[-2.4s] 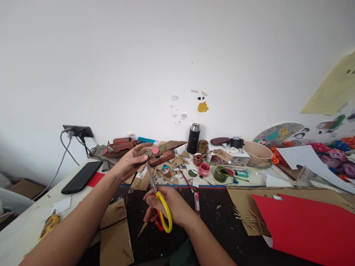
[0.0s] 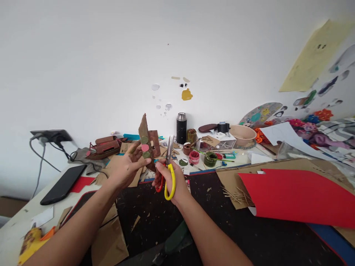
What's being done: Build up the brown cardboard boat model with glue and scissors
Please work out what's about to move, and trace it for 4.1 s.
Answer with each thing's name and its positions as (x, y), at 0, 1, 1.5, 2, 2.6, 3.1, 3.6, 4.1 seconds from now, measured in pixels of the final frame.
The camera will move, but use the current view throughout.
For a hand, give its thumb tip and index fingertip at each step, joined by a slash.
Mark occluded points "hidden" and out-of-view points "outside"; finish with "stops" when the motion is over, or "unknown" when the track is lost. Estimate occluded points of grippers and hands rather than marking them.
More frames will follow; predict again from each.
brown cardboard boat model: (149, 144) (151, 145) (155, 147) (138, 140) (145, 144) (153, 150) (155, 152) (153, 149)
left hand: (152, 158)/(145, 142) (155, 160)/(146, 138) (158, 162)/(148, 138) (143, 150)/(135, 135) (144, 151)/(144, 141) (148, 157)/(150, 145) (151, 157)/(154, 148) (151, 158)/(152, 145)
right hand: (155, 161)/(158, 164) (159, 160)/(163, 164) (158, 162)/(163, 165) (159, 161)/(163, 165) (160, 161)/(163, 163) (163, 155)/(164, 164) stops

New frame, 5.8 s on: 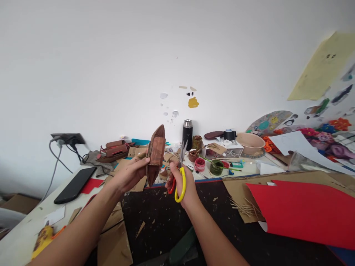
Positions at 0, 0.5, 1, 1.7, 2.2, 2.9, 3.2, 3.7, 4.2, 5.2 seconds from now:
brown cardboard boat model: (156, 154) (152, 153) (154, 154) (159, 157) (157, 156) (160, 158) (162, 160) (164, 162) (162, 161) (159, 162)
left hand: (152, 158)/(157, 153) (146, 157)/(154, 156) (148, 157)/(156, 157) (154, 160)/(158, 159) (153, 158)/(156, 157) (153, 161)/(155, 152) (159, 165)/(159, 154) (162, 173)/(162, 156) (162, 168)/(158, 156) (155, 159)/(165, 162)

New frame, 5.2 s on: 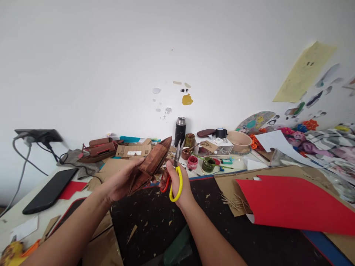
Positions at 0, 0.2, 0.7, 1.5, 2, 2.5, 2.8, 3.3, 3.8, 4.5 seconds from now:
brown cardboard boat model: (152, 163) (152, 163) (151, 164) (154, 167) (160, 168) (158, 169) (156, 169) (154, 163) (154, 164) (157, 170)
scissors with yellow and red handles: (175, 170) (176, 170) (176, 170) (180, 168) (182, 168) (180, 169) (177, 170) (174, 170) (174, 171) (179, 169)
left hand: (148, 159)/(158, 161) (148, 160)/(158, 162) (146, 159)/(156, 163) (149, 161)/(159, 167) (146, 155)/(163, 161) (156, 168)/(156, 162) (155, 168)/(154, 161) (153, 162)/(153, 159) (154, 163)/(153, 162) (157, 168)/(154, 169)
right hand: (167, 159)/(165, 163) (169, 158)/(167, 165) (168, 159)/(166, 165) (177, 154)/(171, 166) (179, 153)/(176, 167) (175, 156)/(173, 168) (172, 157)/(171, 168) (168, 160)/(166, 166) (166, 161)/(165, 167) (171, 157)/(171, 163)

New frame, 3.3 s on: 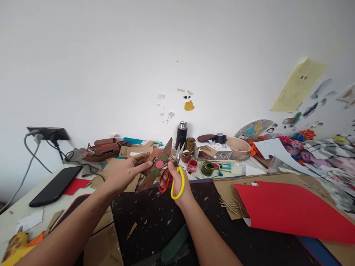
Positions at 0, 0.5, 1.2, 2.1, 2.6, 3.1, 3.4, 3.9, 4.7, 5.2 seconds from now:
brown cardboard boat model: (156, 163) (157, 164) (159, 169) (155, 166) (144, 150) (148, 153) (153, 152) (152, 155) (146, 163) (146, 162)
scissors with yellow and red handles: (175, 171) (175, 171) (180, 169) (178, 170) (167, 174) (166, 177) (172, 174) (170, 175) (166, 178) (166, 178)
left hand: (156, 161)/(155, 159) (157, 162)/(156, 162) (159, 167)/(157, 168) (155, 163)/(154, 155) (144, 149)/(141, 144) (148, 152)/(143, 145) (144, 148)/(144, 146) (143, 148)/(148, 150) (145, 151)/(147, 154) (146, 152)/(148, 155)
right hand: (169, 160)/(167, 166) (168, 161)/(166, 167) (173, 158)/(172, 164) (174, 157)/(172, 168) (153, 171)/(157, 165) (155, 173)/(160, 167) (159, 167)/(161, 167) (160, 166)/(162, 179) (154, 171)/(157, 185) (154, 171)/(157, 183)

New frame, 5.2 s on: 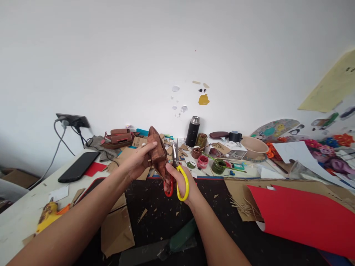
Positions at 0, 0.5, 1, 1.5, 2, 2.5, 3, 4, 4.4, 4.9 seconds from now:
brown cardboard boat model: (158, 153) (160, 150) (158, 151) (156, 143) (160, 145) (163, 145) (164, 147) (159, 148) (159, 149) (156, 147)
scissors with yellow and red handles: (177, 171) (179, 169) (178, 170) (185, 164) (191, 163) (196, 162) (197, 163) (195, 162) (193, 163) (188, 165)
left hand: (159, 143)/(160, 146) (152, 135)/(160, 139) (152, 136)/(157, 139) (148, 133)/(147, 135) (152, 135)/(153, 139) (145, 133)/(153, 138) (145, 134)/(155, 137) (142, 136)/(154, 138) (140, 137)/(152, 140) (148, 139)/(150, 139)
right hand: (166, 162)/(167, 174) (169, 160)/(169, 174) (170, 160)/(169, 176) (180, 153)/(177, 169) (186, 151)/(184, 162) (192, 149)/(190, 162) (193, 149)/(191, 162) (189, 150)/(188, 157) (187, 152)/(185, 156) (178, 155)/(178, 158)

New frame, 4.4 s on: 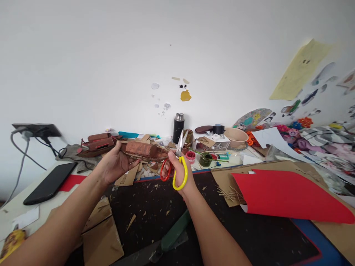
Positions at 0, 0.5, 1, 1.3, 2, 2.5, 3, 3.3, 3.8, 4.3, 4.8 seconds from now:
brown cardboard boat model: (142, 151) (139, 150) (130, 151) (131, 151) (125, 142) (124, 144) (123, 146) (125, 148) (119, 140) (126, 144) (133, 149)
scissors with yellow and red handles: (177, 161) (173, 164) (169, 166) (168, 167) (168, 166) (164, 169) (159, 173) (161, 171) (162, 170) (158, 172) (157, 173)
left hand: (121, 140)/(134, 142) (129, 142)/(131, 141) (125, 140)/(135, 141) (126, 140)/(137, 142) (116, 132)/(115, 134) unknown
right hand: (169, 150)/(170, 154) (161, 155)/(163, 157) (159, 157)/(159, 161) (156, 158)/(157, 162) (156, 157)/(159, 162) (152, 160)/(154, 166) (144, 168)/(148, 173) (153, 159)/(151, 169) (153, 160)/(152, 168) (144, 169)/(148, 176) (143, 169)/(149, 178)

